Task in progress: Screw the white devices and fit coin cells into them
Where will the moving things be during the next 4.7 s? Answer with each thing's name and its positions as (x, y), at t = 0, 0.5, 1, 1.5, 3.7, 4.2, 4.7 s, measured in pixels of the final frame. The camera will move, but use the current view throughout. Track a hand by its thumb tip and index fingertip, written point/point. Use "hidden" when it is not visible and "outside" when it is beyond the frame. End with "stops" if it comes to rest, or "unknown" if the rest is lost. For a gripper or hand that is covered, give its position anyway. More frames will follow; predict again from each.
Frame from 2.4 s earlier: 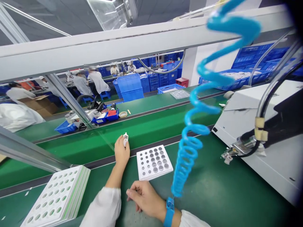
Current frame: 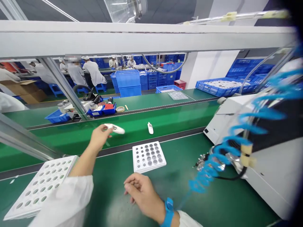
white handheld device: (115, 129) (173, 185) (169, 179) (167, 178) (165, 177) (165, 180) (161, 184)
black electric screwdriver: (260, 136) (293, 111) (269, 167) (258, 185) (261, 203) (253, 175) (245, 146)
left hand: (115, 127)/(113, 126) (178, 172)/(176, 169) (171, 165)/(174, 167) (171, 165)/(173, 166) (162, 163)/(172, 168) (164, 162)/(174, 168) (172, 167)/(174, 167)
right hand: (124, 189)/(125, 189) (293, 165)/(295, 133) (247, 144)/(261, 137) (235, 160)/(245, 154) (207, 174)/(238, 173) unknown

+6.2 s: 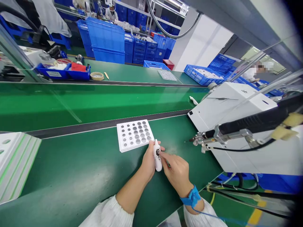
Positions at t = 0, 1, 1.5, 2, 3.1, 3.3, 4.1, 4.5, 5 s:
white handheld device: (158, 156) (161, 156) (157, 155) (96, 104) (108, 104) stops
left hand: (151, 139)/(160, 143) (157, 142)/(166, 146) (155, 141)/(163, 141) (100, 105)/(97, 97) (106, 127)/(106, 127) stops
right hand: (164, 157)/(160, 155) (159, 157)/(161, 153) (161, 156)/(161, 147) (94, 162)/(97, 171) (96, 167)/(104, 173) (97, 165)/(105, 173) (95, 171)/(101, 173) (94, 171)/(102, 174) (93, 173)/(101, 174)

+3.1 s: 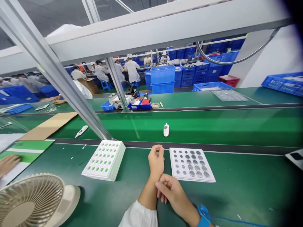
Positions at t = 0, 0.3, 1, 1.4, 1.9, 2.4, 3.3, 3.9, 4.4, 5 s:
white handheld device: (82, 131) (82, 131) (82, 131) (82, 131) (82, 131) (82, 131) hidden hidden hidden (270, 218)
left hand: (162, 147)/(162, 147) (163, 147)/(162, 147) (163, 147)/(162, 147) (162, 148)/(162, 147) (163, 147)/(163, 147) (163, 147)/(162, 147) (136, 125)/(133, 123) unknown
right hand: (157, 181)/(160, 191) (157, 180)/(161, 191) (156, 185)/(158, 190) (155, 185)/(159, 191) (155, 186)/(158, 191) (155, 184)/(158, 190) (153, 184)/(156, 189) (151, 184)/(155, 188) unknown

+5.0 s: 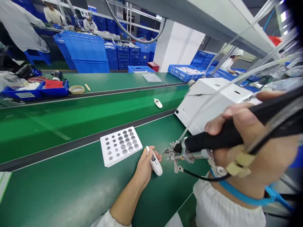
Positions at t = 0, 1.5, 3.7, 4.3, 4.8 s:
white handheld device: (155, 162) (150, 165) (138, 177) (141, 169) (143, 168)
black electric screwdriver: (234, 134) (229, 164) (218, 121) stops
silver coin cell: hidden hidden (132, 143) (151, 158) (152, 159)
left hand: (153, 147)/(154, 148) (153, 146)/(153, 150) (151, 147)/(153, 148) (146, 146)/(154, 148) (147, 145)/(154, 149)
right hand: (233, 109)/(257, 97) (235, 147)/(264, 141) (138, 145)/(134, 143) (157, 163)/(152, 163) (158, 162)/(153, 162)

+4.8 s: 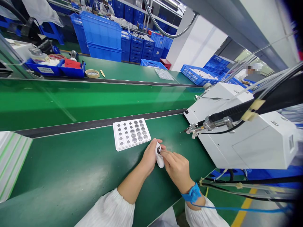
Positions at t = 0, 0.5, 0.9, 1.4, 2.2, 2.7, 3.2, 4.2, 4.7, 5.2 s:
white handheld device: (159, 156) (160, 155) (161, 155) (146, 137) (105, 99) stops
silver coin cell: (160, 151) (159, 151) (160, 154) (143, 134) hidden hidden hidden hidden hidden hidden
left hand: (156, 138)/(161, 142) (158, 138)/(164, 142) (158, 139)/(167, 144) (140, 123)/(142, 118) (98, 130)/(97, 123) (99, 126)/(96, 124) (96, 123)/(97, 125) (90, 122)/(90, 122) (136, 177)/(144, 172) (155, 171)/(149, 174)
right hand: (165, 155)/(160, 154) (161, 154)/(160, 153) (158, 154)/(159, 150) (156, 148)/(155, 143) (91, 161)/(97, 170) (89, 165)/(96, 172) (89, 167)/(97, 174) (86, 169)/(93, 172) unknown

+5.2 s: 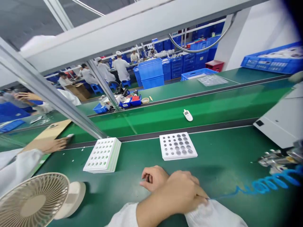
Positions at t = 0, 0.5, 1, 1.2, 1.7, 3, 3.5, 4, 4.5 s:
white handheld device: (70, 136) (70, 136) (70, 136) (70, 136) (70, 136) (70, 136) (70, 136) (121, 141) (208, 150)
left hand: (206, 193)/(199, 194) (218, 206)/(216, 210) (186, 187)/(186, 191) (183, 204)/(182, 211) (182, 201)/(182, 208) (175, 205)/(175, 212) (125, 121)/(123, 123) unknown
right hand: (139, 186)/(143, 181) (138, 193)/(141, 190) unknown

